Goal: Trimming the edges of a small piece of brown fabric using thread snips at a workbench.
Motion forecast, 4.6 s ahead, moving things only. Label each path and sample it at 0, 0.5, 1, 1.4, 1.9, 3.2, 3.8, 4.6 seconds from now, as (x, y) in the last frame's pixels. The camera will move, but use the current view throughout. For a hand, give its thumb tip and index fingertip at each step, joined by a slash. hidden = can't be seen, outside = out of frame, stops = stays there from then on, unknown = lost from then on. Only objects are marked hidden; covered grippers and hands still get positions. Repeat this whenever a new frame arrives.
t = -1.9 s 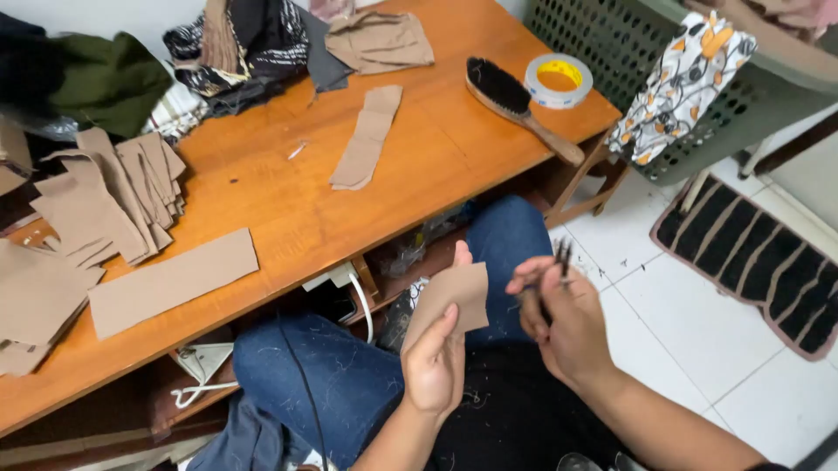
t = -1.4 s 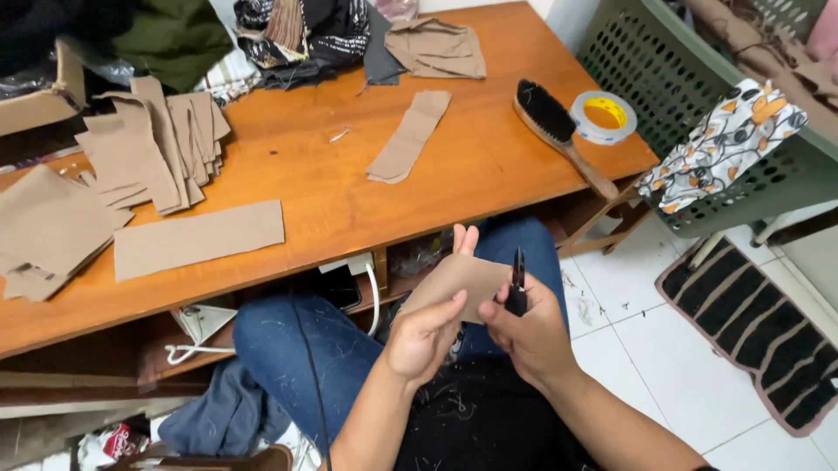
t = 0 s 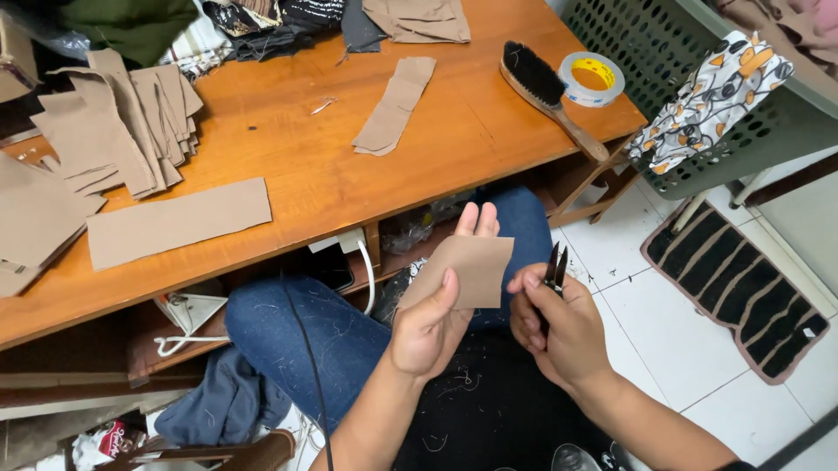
rectangular brown fabric piece: (461, 270) (468, 279) (428, 262) (422, 273) (478, 268) (507, 282) (502, 283) (464, 268)
black thread snips: (554, 277) (558, 277) (543, 308) (530, 315) (541, 293) (554, 299) (551, 304) (541, 311)
left hand: (452, 269)/(470, 210) (476, 285)/(505, 235) (411, 244)/(417, 202) (397, 235)/(387, 226) (367, 228)/(418, 220) (477, 289)/(507, 341) (488, 329)/(506, 344) (507, 304)/(474, 208)
right hand: (527, 275)/(513, 292) (533, 283)/(510, 278) (509, 319)/(518, 330) (498, 327)/(515, 336) (524, 289)/(521, 292) (533, 302)/(515, 283) (529, 308)/(497, 291) (509, 314)/(516, 329)

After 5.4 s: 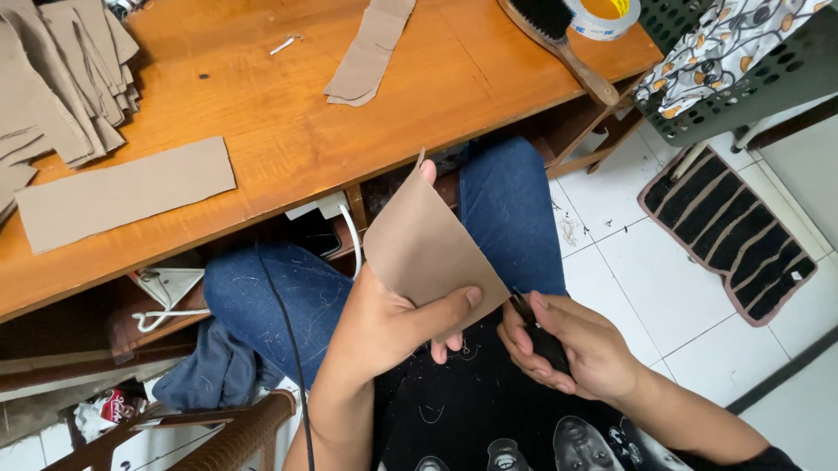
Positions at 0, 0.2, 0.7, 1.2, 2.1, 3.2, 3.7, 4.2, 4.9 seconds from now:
rectangular brown fabric piece: (424, 246) (426, 246) (425, 239) (428, 242) (424, 231) (443, 245) (446, 245) (449, 248) (452, 247)
black thread snips: (537, 330) (535, 325) (531, 318) (530, 316) (527, 309) (534, 310) stops
left hand: (476, 294)/(421, 164) (477, 292)/(420, 162) (477, 288)/(423, 164) (474, 289)/(426, 162) (478, 289)/(426, 166) (489, 293)/(442, 165) (495, 293)/(444, 166) (493, 295)/(450, 172) (497, 293)/(454, 168)
right hand: (532, 292)/(527, 350) (530, 289)/(532, 343) (528, 287)/(536, 344) (528, 284)/(537, 342) (529, 285)/(539, 342) (533, 278)/(539, 336) stops

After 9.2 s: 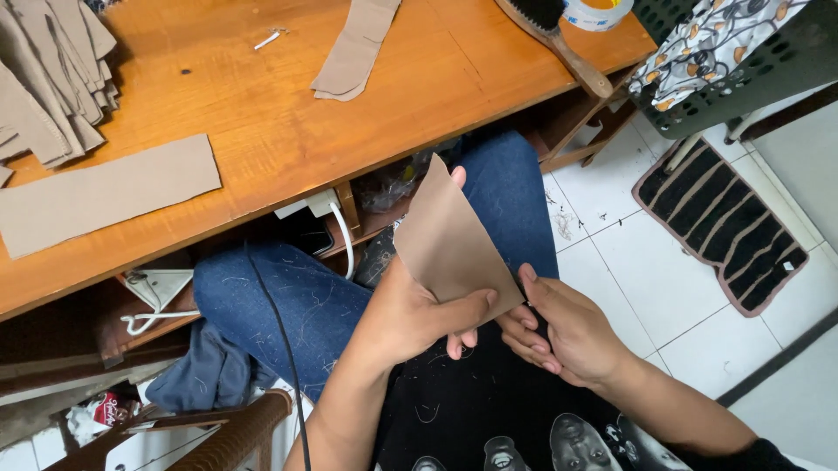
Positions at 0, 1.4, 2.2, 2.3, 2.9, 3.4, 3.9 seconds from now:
rectangular brown fabric piece: (449, 246) (459, 253) (462, 253) (462, 253) (469, 257) stops
left hand: (493, 296)/(455, 169) (498, 303)/(467, 174) (501, 304)/(470, 175) (502, 303)/(470, 175) (510, 309)/(478, 180) (506, 306)/(475, 180) (505, 306)/(482, 183)
right hand: (526, 264)/(536, 329) (529, 261)/(534, 324) (528, 260)/(534, 325) (529, 259)/(534, 323) (529, 254)/(544, 337) (529, 255)/(530, 335) (529, 254)/(510, 326)

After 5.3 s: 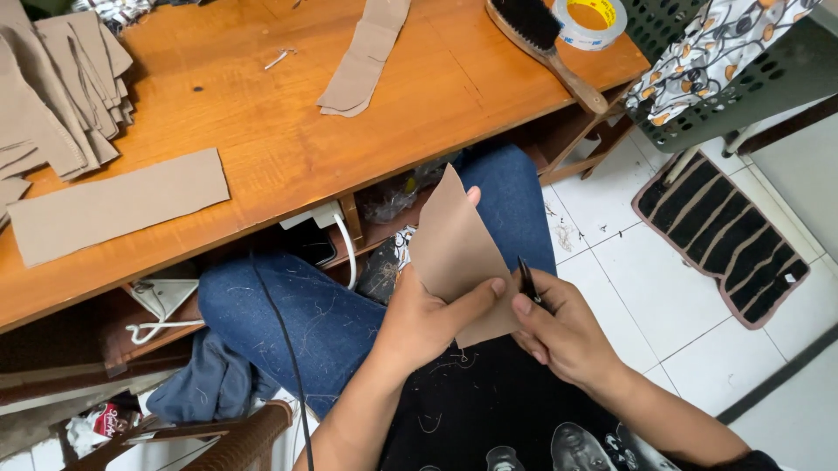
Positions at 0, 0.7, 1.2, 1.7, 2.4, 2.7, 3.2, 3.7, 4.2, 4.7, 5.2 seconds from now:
rectangular brown fabric piece: (461, 259) (463, 261) (462, 262) (463, 262) (464, 262) (462, 258) (437, 248) (433, 248) (439, 250) (450, 258) (450, 263)
black thread snips: (529, 288) (525, 304) (525, 305) (523, 303) (527, 297) (529, 283) (524, 293) (519, 297) (526, 299) (531, 313) (528, 308)
left hand: (499, 279)/(473, 195) (500, 285)/(470, 195) (499, 284)/(467, 192) (498, 284)/(468, 189) (501, 286)/(481, 217) (502, 280)/(462, 186) (456, 242)/(478, 234) (449, 242)/(456, 208) (469, 257)/(470, 219) (493, 280)/(488, 253) (500, 293)/(476, 233)
right hand: (515, 298)/(506, 306) (526, 274)/(532, 342) (525, 271)/(535, 342) (522, 270)/(531, 342) (530, 267)/(535, 337) (513, 292)/(504, 307) (502, 304)/(517, 323) (498, 310)/(502, 325) (509, 313)/(518, 330) (535, 301)/(496, 325) (532, 285)/(525, 359)

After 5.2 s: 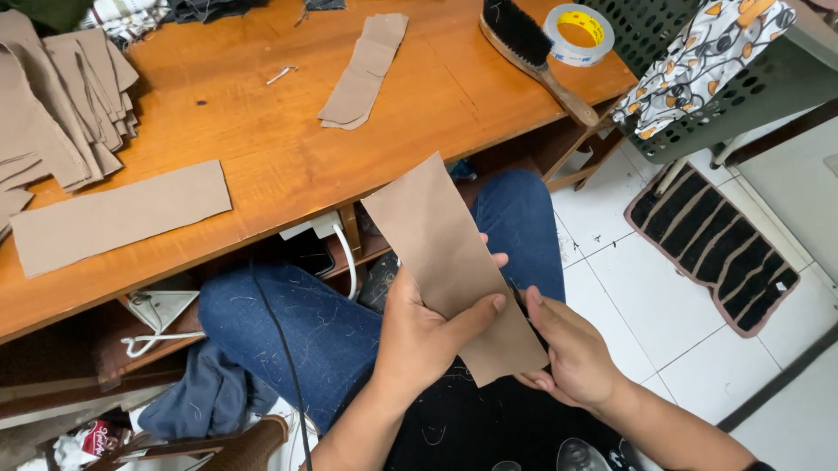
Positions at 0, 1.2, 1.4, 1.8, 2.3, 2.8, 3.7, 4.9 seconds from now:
right hand: (531, 291)/(525, 364) (529, 292)/(512, 362) (528, 291)/(514, 363) (527, 291)/(521, 364) (527, 292)/(519, 364) (527, 290)/(526, 369) (528, 286)/(508, 341) (530, 283)/(490, 340)

